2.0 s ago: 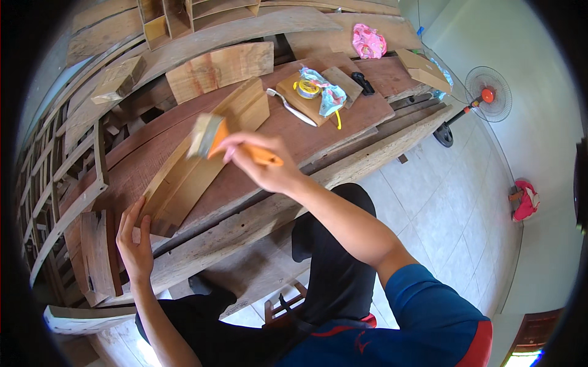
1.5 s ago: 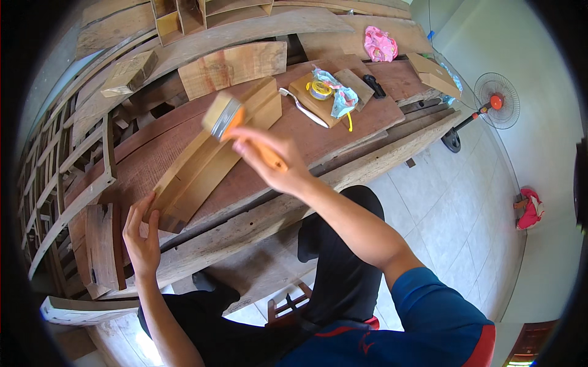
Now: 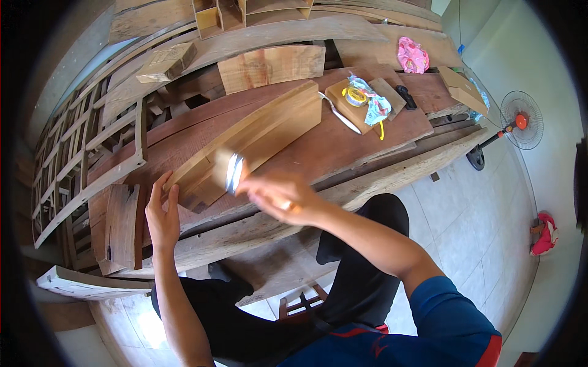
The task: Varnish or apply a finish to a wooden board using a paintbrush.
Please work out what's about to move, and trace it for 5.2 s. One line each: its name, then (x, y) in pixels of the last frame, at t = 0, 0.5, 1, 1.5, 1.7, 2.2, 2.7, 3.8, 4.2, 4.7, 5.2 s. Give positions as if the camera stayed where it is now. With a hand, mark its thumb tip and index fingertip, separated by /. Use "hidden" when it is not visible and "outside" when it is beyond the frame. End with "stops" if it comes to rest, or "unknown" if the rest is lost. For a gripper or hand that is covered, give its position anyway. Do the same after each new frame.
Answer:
orange-handled paintbrush: (248, 181) (236, 202) (231, 210) (228, 220) (243, 177) (248, 170) (225, 228) (290, 129) (229, 203) (224, 200) (213, 209)
long light-brown wooden board: (246, 143) (248, 144) (249, 143) (246, 145) (253, 145) (245, 141) (235, 158) (250, 158) (263, 145) (258, 148) (257, 151)
left hand: (175, 188)/(170, 174) (172, 196)/(171, 187) (170, 192)/(169, 183) (175, 193)/(173, 179) (177, 192)/(176, 178) (175, 190)/(159, 166) (180, 186)/(168, 176) (191, 207)/(177, 188) (190, 207)/(182, 193) (192, 206)/(184, 189) (187, 213)/(180, 196)
right hand: (254, 198)/(244, 187) (244, 211)/(234, 207) (242, 216)/(229, 211) (237, 227)/(225, 222) (244, 200)/(232, 192) (251, 190)/(242, 184) (241, 233)/(230, 229) (296, 130)/(288, 127) (238, 209)/(230, 200) (236, 216)/(225, 205) (226, 227)/(213, 209)

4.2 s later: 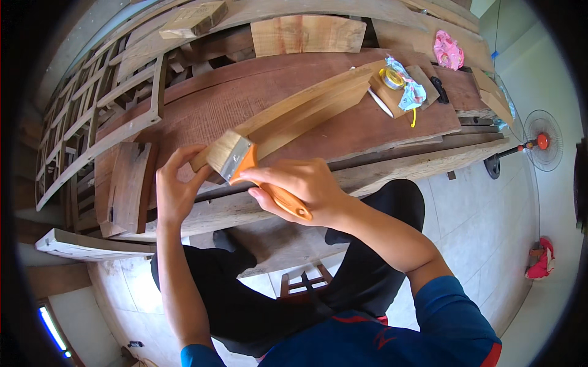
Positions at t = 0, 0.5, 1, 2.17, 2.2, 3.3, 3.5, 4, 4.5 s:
orange-handled paintbrush: (251, 172) (245, 168) (231, 177) (321, 111) (300, 124) (273, 146) (245, 183) (253, 163) (247, 190)
long light-brown wooden board: (289, 116) (284, 118) (282, 121) (280, 127) (276, 129) (282, 118) (280, 123) (285, 120) (269, 123)
left hand: (203, 173)/(195, 158) (205, 172)/(198, 153) (198, 180)/(192, 160) (217, 168)/(210, 149) (218, 168)/(212, 149) (198, 180)/(191, 168) (197, 181)/(191, 169) (197, 177)/(191, 162) (191, 157)/(194, 156)
right hand: (259, 180)/(253, 168) (256, 186)/(245, 173) (244, 198)/(231, 176) (348, 109)/(337, 106) (325, 127)/(314, 123) (282, 166)/(277, 154) (262, 197)/(251, 183) (262, 190)/(250, 172) (264, 199)/(252, 187)

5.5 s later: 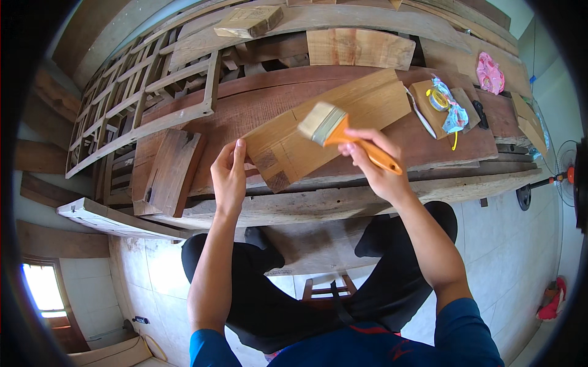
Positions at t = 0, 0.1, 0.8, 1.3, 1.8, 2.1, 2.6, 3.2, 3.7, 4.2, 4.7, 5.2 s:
orange-handled paintbrush: (343, 134) (325, 142) (300, 168) (321, 156) (339, 150) (347, 146) (368, 129) (374, 123) (420, 101) (426, 98) (302, 191) (421, 98)
left hand: (239, 143)/(248, 144) (238, 144)/(249, 147) (242, 144)/(249, 143) (243, 147)/(247, 143) (242, 148)/(245, 144) (238, 149)/(242, 144) (237, 147)/(240, 140) (256, 159)/(247, 139) (250, 156)/(243, 136) (253, 155)/(246, 136) stops
right hand: (342, 160)/(336, 143) (330, 169)/(324, 145) (314, 186)/(305, 161) (336, 171)/(327, 156) (354, 156)/(347, 143) (362, 145)/(355, 131) (374, 138)/(369, 129) (388, 123)/(381, 116) (422, 110)/(415, 102) (424, 108)/(420, 99) (315, 201)/(302, 195) (416, 108)/(421, 94)

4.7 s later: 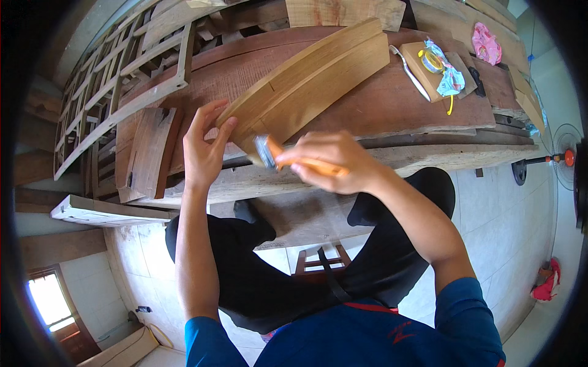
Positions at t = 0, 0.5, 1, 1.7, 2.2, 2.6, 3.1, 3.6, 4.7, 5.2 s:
orange-handled paintbrush: (282, 157) (414, 57) (301, 127) (401, 59) (285, 156) (395, 59) (283, 153) (348, 68) (380, 63) (332, 111)
right hand: (298, 167)/(283, 162) (409, 67)/(414, 53) (318, 143)/(304, 125) (400, 67)/(398, 56) (303, 157)/(288, 147) (396, 67)/(393, 56) (304, 154)/(289, 142) (351, 88)/(351, 72) (389, 62)/(377, 61) (353, 92)/(335, 97)

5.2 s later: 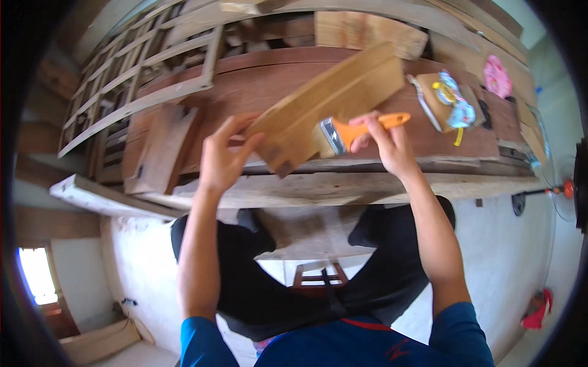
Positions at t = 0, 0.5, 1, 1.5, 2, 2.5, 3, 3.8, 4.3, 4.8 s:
orange-handled paintbrush: (354, 132) (386, 106) (352, 128) (321, 152) (370, 110) (331, 146) (298, 180) (381, 108) (372, 117) (319, 159)
left hand: (261, 136)/(256, 117) (271, 134)/(268, 114) (260, 134)/(260, 115) (259, 133)/(258, 115) (259, 133)/(257, 115) (256, 132)/(251, 110) (258, 131)/(254, 111) stops
right hand: (376, 116)/(357, 119) (401, 109)/(393, 109) (360, 133)/(350, 133) (342, 149)/(331, 148) (380, 116)/(374, 112) (345, 152)/(337, 148) (316, 191)/(313, 181) (382, 116)/(378, 113) (375, 127)/(374, 124) (332, 170)/(330, 165)

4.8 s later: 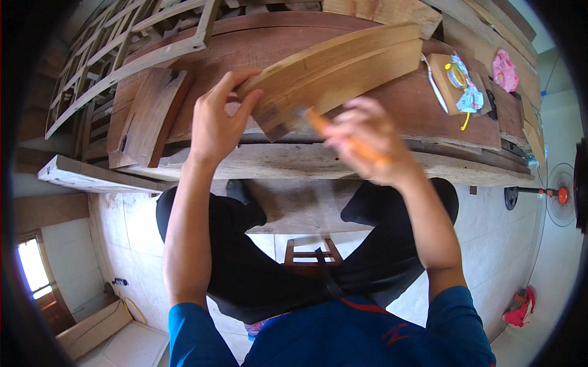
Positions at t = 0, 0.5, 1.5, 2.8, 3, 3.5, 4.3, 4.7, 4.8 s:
orange-handled paintbrush: (326, 128) (302, 150) (350, 109) (338, 109) (420, 73) (420, 71) (322, 134) (400, 84) (357, 108)
left hand: (260, 91)/(259, 71) (260, 90)/(259, 69) (257, 90)/(250, 73) (250, 90)/(244, 78) (260, 91)/(255, 78) stops
right hand: (340, 142)/(339, 137) (324, 163)/(322, 154) (351, 128)/(352, 120) (349, 134)/(341, 119) (421, 83)/(420, 73) (420, 83)/(416, 72) (344, 142)/(333, 128) (398, 94)/(399, 85) (364, 121)/(361, 111)

